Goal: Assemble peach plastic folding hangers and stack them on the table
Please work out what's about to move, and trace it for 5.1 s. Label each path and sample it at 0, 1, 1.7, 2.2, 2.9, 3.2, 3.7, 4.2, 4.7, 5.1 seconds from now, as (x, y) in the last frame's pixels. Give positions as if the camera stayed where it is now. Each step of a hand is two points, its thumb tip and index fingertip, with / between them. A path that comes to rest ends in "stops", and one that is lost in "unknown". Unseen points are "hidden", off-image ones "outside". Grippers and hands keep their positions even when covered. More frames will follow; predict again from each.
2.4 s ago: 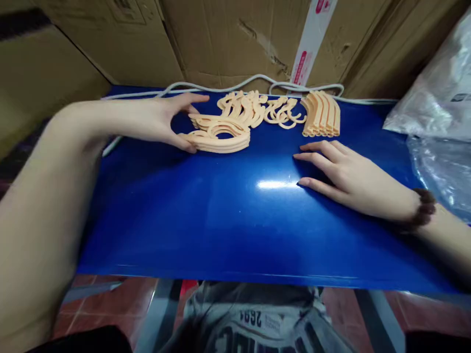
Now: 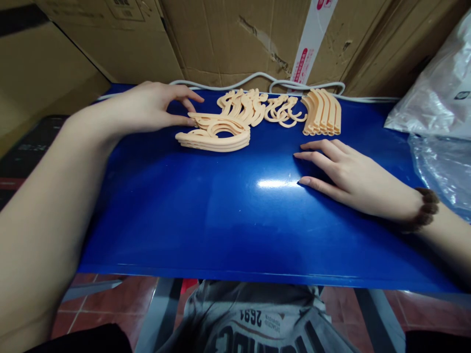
peach plastic hanger arm: (336, 109) (336, 109) (336, 109) (336, 109) (340, 108) (340, 108) (345, 109) (328, 100) (275, 169) (264, 171)
left hand: (207, 122)/(200, 111) (276, 184)/(286, 164) (276, 185)/(284, 160) (275, 185)/(284, 161) (276, 186)/(284, 162) (275, 186)/(284, 162) (275, 185)/(284, 162) (275, 183)/(291, 144) (265, 163)/(287, 159) (278, 178)/(276, 176)
right hand: (301, 182)/(294, 157) (302, 181)/(295, 157) (301, 181)/(295, 158) (342, 126)/(343, 114) (340, 132)/(346, 130) (341, 131)/(344, 125) (354, 127)/(348, 119) (351, 130)/(340, 127) (287, 218)/(277, 209) (314, 164)/(328, 180)

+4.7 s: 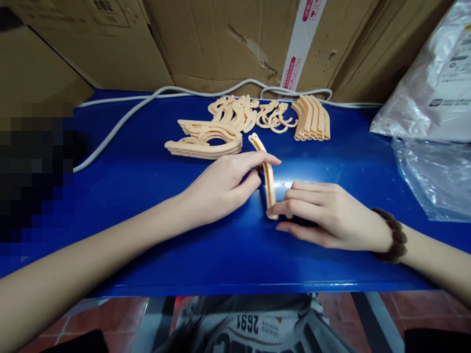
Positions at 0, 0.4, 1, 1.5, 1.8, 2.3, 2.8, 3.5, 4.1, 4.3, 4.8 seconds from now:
peach plastic hanger arm: (268, 176) (257, 178) (255, 178) (257, 178) (258, 178) (253, 177) (253, 176) (250, 177) (254, 177) stops
peach plastic hanger hook: hidden hidden hidden hidden hidden (280, 115) (291, 131) (296, 139) (297, 137) (295, 138) (292, 140)
left hand: (257, 171)/(279, 166) (270, 185)/(269, 183) (255, 182)/(258, 180) (257, 182)/(266, 172) (258, 182)/(267, 172) (260, 178)/(276, 155) (264, 175)/(259, 167) (265, 177)/(245, 186) (264, 178)/(255, 178) (266, 178)/(259, 177) (269, 180)/(262, 176)
right hand: (281, 226)/(270, 217) (305, 170)/(320, 185) (268, 106)/(275, 113) (263, 104)/(270, 108) (265, 101)/(271, 103) (278, 128)/(282, 141) (283, 146)/(288, 156) (286, 152)/(291, 143) (290, 153)/(294, 130) (289, 156)/(288, 121) (286, 159)/(283, 127)

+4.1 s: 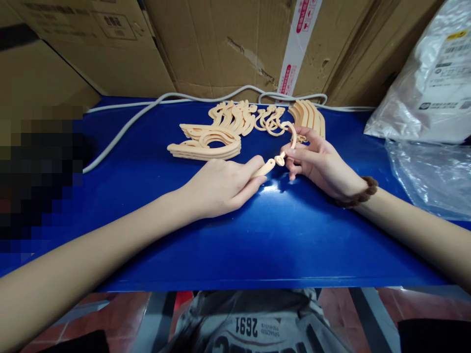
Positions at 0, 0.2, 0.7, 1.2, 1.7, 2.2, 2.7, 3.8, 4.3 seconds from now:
peach plastic hanger arm: (252, 176) (253, 177) (253, 178) (242, 181) (241, 180) (241, 181) (241, 181) (250, 193) (248, 190)
peach plastic hanger hook: (291, 138) (290, 139) (287, 142) (288, 145) (291, 146) (290, 147) (289, 148) (275, 142) (272, 140)
peach plastic hanger arm: (321, 118) (321, 118) (321, 118) (321, 118) (321, 118) (321, 118) (321, 118) (321, 119) (329, 128)
left hand: (261, 178)/(253, 178) (263, 177)/(256, 177) (265, 179)/(260, 176) (266, 184)/(254, 178) (266, 182)/(252, 181) (270, 182)/(252, 181) (267, 183)/(252, 182) (279, 168)/(274, 171) (274, 166)/(272, 168)
right hand: (285, 153)/(289, 132) (284, 156)/(283, 124) (281, 159)/(278, 129) (281, 159)/(279, 130) (281, 160)/(278, 128) (283, 159)/(276, 129) (281, 160)/(274, 133) (333, 131)/(319, 116) unknown

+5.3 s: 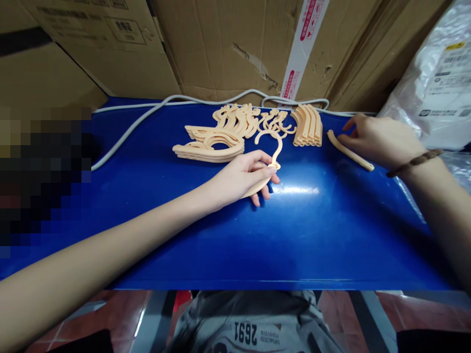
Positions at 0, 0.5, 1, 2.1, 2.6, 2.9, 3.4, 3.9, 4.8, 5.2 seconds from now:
peach plastic hanger arm: (250, 191) (251, 190) (247, 192) (243, 196) (244, 195) (244, 195) (245, 193) (249, 191) (250, 193) (231, 184)
peach plastic hanger hook: (276, 143) (278, 143) (273, 142) (278, 147) (279, 144) (278, 143) (278, 144) (278, 147) (282, 148) (292, 158)
peach plastic hanger arm: (348, 152) (339, 133) (299, 184) (301, 179) (300, 182) (300, 183) (300, 182) (300, 183) (302, 184) (304, 187)
left hand: (275, 171)/(276, 170) (275, 168)/(277, 171) (274, 163)/(273, 172) (277, 171)/(278, 175) (278, 172)/(277, 177) (276, 172)/(275, 177) (274, 171)/(279, 176) (271, 172)/(280, 180) (273, 173)/(276, 188) (273, 190)/(266, 185)
right hand: (334, 138)/(348, 134) (334, 144)/(345, 146) (284, 187)/(286, 183) (284, 182)/(288, 184) (284, 185)/(286, 188) (283, 186)/(281, 188) (284, 184)/(281, 187) (284, 185)/(286, 192) (284, 184)/(286, 191) (288, 192)/(290, 192)

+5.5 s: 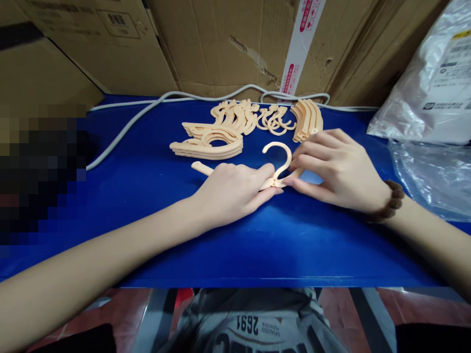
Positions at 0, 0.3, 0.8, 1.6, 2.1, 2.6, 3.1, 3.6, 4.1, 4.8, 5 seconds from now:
peach plastic hanger arm: (231, 179) (229, 179) (229, 180) (279, 195) (287, 188) (289, 183) (288, 183) (282, 183) stops
peach plastic hanger hook: (285, 154) (284, 153) (283, 152) (275, 153) (281, 161) stops
peach plastic hanger arm: (302, 163) (300, 153) (293, 152) (286, 151) (287, 154) (288, 153) (286, 155) (283, 156) (285, 155) (288, 156) (289, 156)
left hand: (276, 188)/(259, 185) (277, 188)/(258, 185) (275, 188)/(257, 186) (281, 202)/(277, 189) (276, 189)/(271, 183) (270, 181)/(274, 178) (273, 183)/(274, 181) (235, 113)/(243, 116) (227, 112)/(217, 107) (234, 113)/(219, 106) (233, 108)/(219, 102)
right hand: (284, 179)/(293, 173) (300, 156)/(300, 156) (290, 165)/(285, 158) (287, 167)/(289, 167) (297, 164)/(290, 165) (296, 161)/(288, 161) (296, 160)/(289, 161) (285, 171)/(280, 169) (273, 188)/(267, 180) (273, 188)/(270, 184) (274, 187)/(271, 183)

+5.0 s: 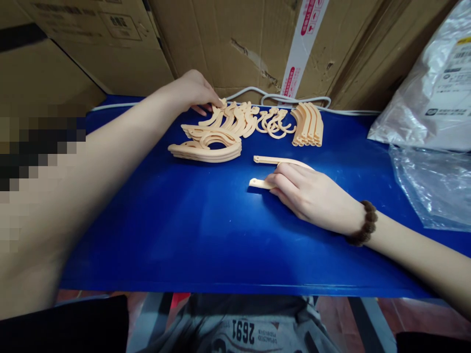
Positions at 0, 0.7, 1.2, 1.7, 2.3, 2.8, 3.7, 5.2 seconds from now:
peach plastic hanger hook: (279, 165) (284, 168) (290, 163) (292, 158) (290, 161) (286, 163) (288, 162) (285, 166)
peach plastic hanger arm: (288, 161) (293, 156) (298, 150) (301, 144) (298, 146) (294, 153) (296, 147) (293, 151)
peach curved hanger end piece: (215, 116) (234, 140) (258, 172) (258, 178) (255, 182) (257, 184) (255, 186) (258, 190)
left hand: (233, 110)/(219, 104) (269, 119)/(257, 158) (258, 171)/(248, 190) (258, 174)/(248, 195) (261, 191)/(242, 187) (264, 188)/(243, 183) (260, 187)/(243, 185) (262, 193)/(251, 191)
right hand: (271, 192)/(269, 187) (275, 196)/(268, 190) (277, 191)/(276, 181) (278, 188)/(280, 182) (276, 189)/(278, 183) (277, 188)/(276, 184) (275, 191)/(275, 183) (274, 195)/(273, 187)

